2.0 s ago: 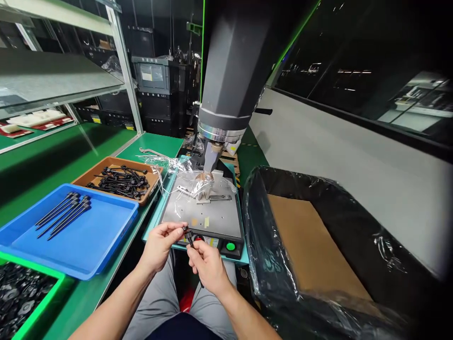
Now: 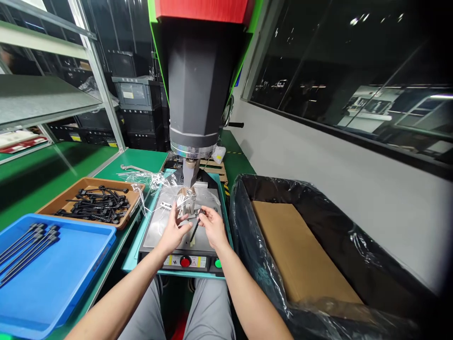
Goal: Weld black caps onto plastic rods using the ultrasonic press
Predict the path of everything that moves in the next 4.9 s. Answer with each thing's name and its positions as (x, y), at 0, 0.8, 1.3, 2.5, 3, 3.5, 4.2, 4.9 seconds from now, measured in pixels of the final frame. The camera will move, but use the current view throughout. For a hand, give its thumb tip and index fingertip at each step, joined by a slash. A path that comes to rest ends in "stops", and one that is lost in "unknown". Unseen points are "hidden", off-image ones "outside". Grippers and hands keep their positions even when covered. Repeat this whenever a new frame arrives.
black plastic rod: (195, 230) (188, 203) stops
black round cap: (200, 213) (191, 191) stops
clear plastic film: (184, 199) (177, 192) (176, 192) (182, 197) stops
left hand: (191, 223)/(176, 202) (184, 200)/(181, 183) (183, 203)/(182, 186) (191, 211)/(186, 194) (193, 220)/(185, 200) (179, 243)/(181, 227) (150, 253)/(142, 243) (150, 257)/(143, 245)
right hand: (200, 214)/(201, 208) (189, 191)/(188, 187) (189, 193)/(188, 189) (201, 185)/(203, 187) (203, 190)/(204, 193) (214, 208)/(213, 209) (221, 261)/(233, 251) (221, 262)/(233, 252)

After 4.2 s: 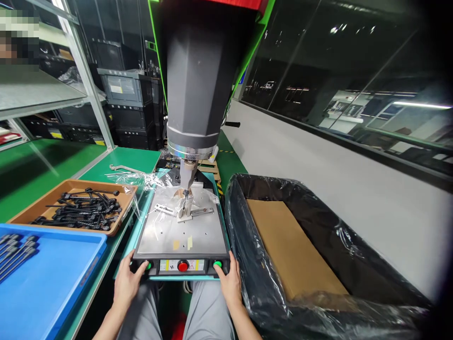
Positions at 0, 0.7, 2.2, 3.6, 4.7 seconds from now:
black plastic rod: (185, 203) (185, 203) (185, 203) (190, 242) (188, 258)
black round cap: (186, 193) (186, 193) (186, 193) (200, 232) (194, 239)
left hand: (145, 260)/(135, 249) (145, 264)/(137, 251) (183, 220)/(175, 200) (191, 250)/(197, 240) (188, 275)/(192, 268)
right hand: (218, 263)/(230, 251) (219, 264)/(230, 252) (200, 210)/(200, 196) (196, 241)/(200, 231) (183, 248)/(190, 235)

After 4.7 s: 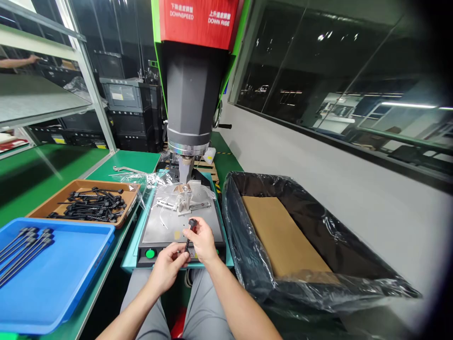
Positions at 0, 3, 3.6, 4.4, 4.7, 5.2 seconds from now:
black plastic rod: (188, 240) (24, 265) stops
black round cap: (193, 224) (49, 242) stops
black plastic rod: hidden (258, 280) (181, 266) (186, 269) (189, 264) (199, 270)
black round cap: hidden (157, 254) (174, 263) (180, 262) (183, 256) (196, 246)
left hand: (189, 253)/(192, 249) (159, 257)/(162, 245) (173, 269)/(178, 255) (180, 267)/(184, 256) (184, 260)/(189, 250) (188, 257)/(190, 240)
right hand: (184, 231)/(190, 221) (232, 276)/(235, 270) (179, 269)/(173, 270) (181, 269)/(181, 275) (185, 263)/(181, 262) (199, 245)/(196, 243)

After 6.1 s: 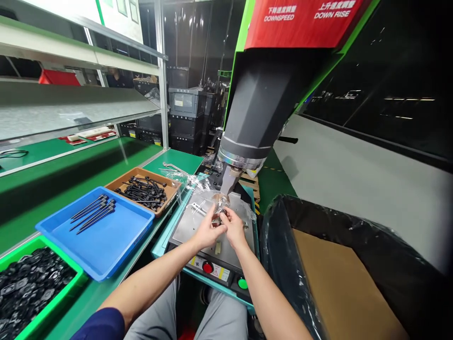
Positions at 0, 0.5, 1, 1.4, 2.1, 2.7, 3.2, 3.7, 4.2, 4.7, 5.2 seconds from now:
black plastic rod: (217, 222) (218, 209) stops
black round cap: (221, 212) (222, 200) stops
clear plastic film: (216, 205) (210, 201) (210, 197) (211, 199) (217, 202) stops
left hand: (227, 226)/(215, 203) (223, 213)/(216, 193) (222, 211)/(216, 192) (221, 212)/(216, 193) (220, 231)/(211, 207) (217, 237)/(207, 214) (211, 238)/(201, 216) (174, 250)/(163, 239) (177, 249)/(171, 239) stops
right hand: (221, 213)/(223, 206) (224, 200)/(224, 194) (220, 197)/(224, 195) (224, 197)/(223, 195) (233, 196)/(232, 198) (231, 199)/(229, 201) (232, 202)/(230, 201) (249, 277)/(260, 266) (247, 284)/(259, 271) stops

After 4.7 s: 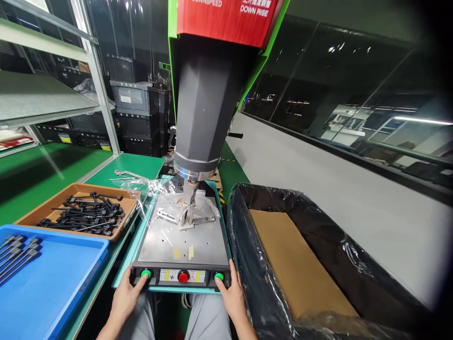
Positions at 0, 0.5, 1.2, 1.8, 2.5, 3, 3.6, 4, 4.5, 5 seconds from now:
black plastic rod: (186, 212) (186, 212) (186, 212) (187, 213) (194, 218) (188, 254) (182, 268) stops
black round cap: (189, 202) (189, 202) (189, 202) (190, 201) (196, 205) (191, 251) (180, 253) (177, 247) stops
clear plastic film: (183, 209) (183, 209) (180, 210) (170, 211) (174, 211) (181, 213) stops
left hand: (146, 273)/(136, 261) (146, 272)/(138, 262) (157, 235)/(153, 233) (144, 224)/(143, 219) (150, 231)/(147, 226) (175, 265)/(177, 250) (180, 260)/(182, 249) (179, 255)/(176, 246) stops
right hand: (221, 277)/(230, 259) (221, 276)/(231, 260) (199, 225)/(197, 217) (190, 201)/(188, 197) (198, 207)/(197, 202) (193, 255)/(192, 243) (187, 262)/(185, 251) (181, 272)/(176, 282) (183, 272)/(177, 275) (184, 275)/(180, 278)

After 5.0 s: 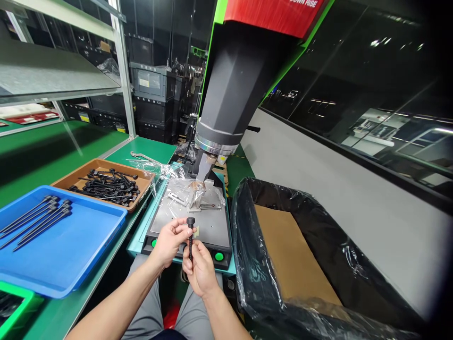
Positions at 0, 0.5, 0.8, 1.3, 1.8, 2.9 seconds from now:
black plastic rod: (190, 241) (190, 242) (190, 242) (192, 241) (191, 242) (56, 229)
black round cap: (190, 221) (191, 222) (191, 223) (193, 223) (194, 223) (76, 214)
left hand: (193, 229)/(189, 221) (193, 229)/(192, 223) (191, 224)/(193, 226) (193, 227)/(194, 222) (195, 233)/(194, 232) (74, 221)/(70, 222)
right hand: (194, 243)/(190, 246) (194, 243)/(190, 246) (193, 244)/(190, 247) (194, 244)/(191, 247) (194, 245)/(189, 248) (183, 263)/(180, 265)

